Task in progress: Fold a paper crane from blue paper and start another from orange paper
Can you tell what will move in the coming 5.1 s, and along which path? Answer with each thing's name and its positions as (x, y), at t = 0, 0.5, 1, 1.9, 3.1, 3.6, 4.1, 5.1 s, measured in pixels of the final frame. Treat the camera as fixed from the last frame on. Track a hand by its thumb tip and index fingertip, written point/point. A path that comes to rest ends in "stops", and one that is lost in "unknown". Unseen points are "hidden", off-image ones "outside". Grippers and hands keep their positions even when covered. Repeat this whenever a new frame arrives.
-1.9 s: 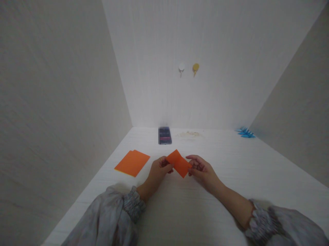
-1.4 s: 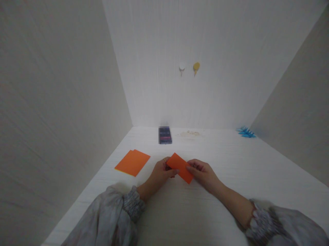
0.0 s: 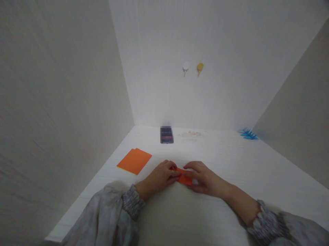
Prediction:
right hand: (190, 188)/(181, 175) (189, 181)/(184, 182) (185, 170)/(185, 174) (185, 171)/(186, 173) (189, 171)/(189, 173) (188, 172)/(188, 174) (189, 172)/(189, 174) (193, 172)/(188, 174)

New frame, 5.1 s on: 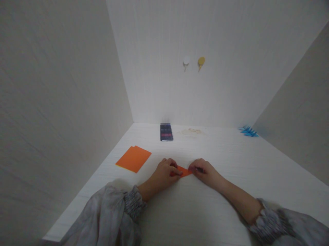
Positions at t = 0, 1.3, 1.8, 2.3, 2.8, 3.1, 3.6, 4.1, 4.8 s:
left hand: (180, 176)/(183, 175) (182, 175)/(183, 176) (182, 175)/(182, 176) (180, 175)/(182, 176) (181, 175)/(183, 176) (181, 175)/(183, 174) (185, 186)/(190, 174) (186, 189)/(189, 176) (179, 187)/(183, 179)
right hand: (194, 170)/(189, 171) (196, 179)/(188, 177) (195, 179)/(187, 176) (199, 177)/(193, 175) (197, 180)/(188, 174) (196, 179)/(189, 177) (195, 180)/(189, 178) (195, 179)/(188, 176) (197, 177)/(190, 175)

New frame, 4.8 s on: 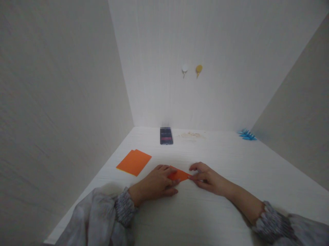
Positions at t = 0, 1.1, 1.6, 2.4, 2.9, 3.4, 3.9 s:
left hand: (177, 193)/(181, 184) (175, 190)/(180, 183) (176, 188)/(181, 184) (183, 177)/(185, 176) (180, 169)/(179, 172) (182, 171)/(181, 174) (179, 168)/(178, 166)
right hand: (196, 182)/(189, 180) (194, 181)/(190, 181) (194, 187)/(186, 185) (190, 177)/(187, 174) (183, 171)/(181, 171) (183, 169)/(184, 174) (183, 171)/(179, 174)

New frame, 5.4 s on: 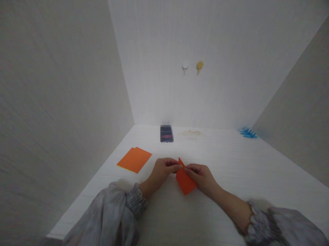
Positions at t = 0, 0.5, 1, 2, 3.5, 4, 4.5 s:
left hand: (181, 166)/(180, 164) (182, 167)/(181, 164) (180, 167)/(179, 162) (177, 179)/(186, 179) (179, 178)/(182, 178) (179, 177)/(184, 174) (178, 181)/(188, 178)
right hand: (185, 170)/(180, 173) (185, 168)/(181, 171) (185, 167)/(184, 173) (188, 169)/(189, 171) (191, 171)/(194, 177) (191, 171)/(193, 176) (191, 171)/(192, 175)

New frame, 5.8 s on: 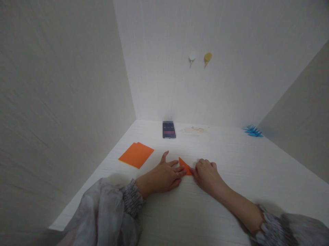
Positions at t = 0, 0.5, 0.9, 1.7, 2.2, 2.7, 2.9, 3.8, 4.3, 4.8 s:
right hand: (192, 167)/(196, 170) (198, 167)/(201, 174) (197, 171)/(199, 173) (199, 172)/(200, 175) (197, 178)/(185, 173) (192, 172)/(191, 175) (192, 172)/(192, 175) (194, 170)/(193, 173) (191, 172)/(190, 171) (192, 172)/(190, 171)

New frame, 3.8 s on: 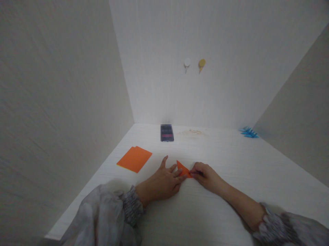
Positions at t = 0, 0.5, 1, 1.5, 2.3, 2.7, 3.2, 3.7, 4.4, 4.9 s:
left hand: (182, 185)/(189, 177) (182, 185)/(188, 177) (185, 188)/(188, 178) (185, 187)/(189, 178) (186, 188)/(188, 178) stops
right hand: (192, 174)/(192, 177) (190, 176)/(189, 174) (191, 175)/(189, 174) (189, 177)/(190, 174) (189, 176)/(190, 173) (190, 177)/(192, 175) (189, 178)/(193, 176) (193, 178)/(198, 174) (198, 176)/(204, 173) (191, 175)/(198, 176)

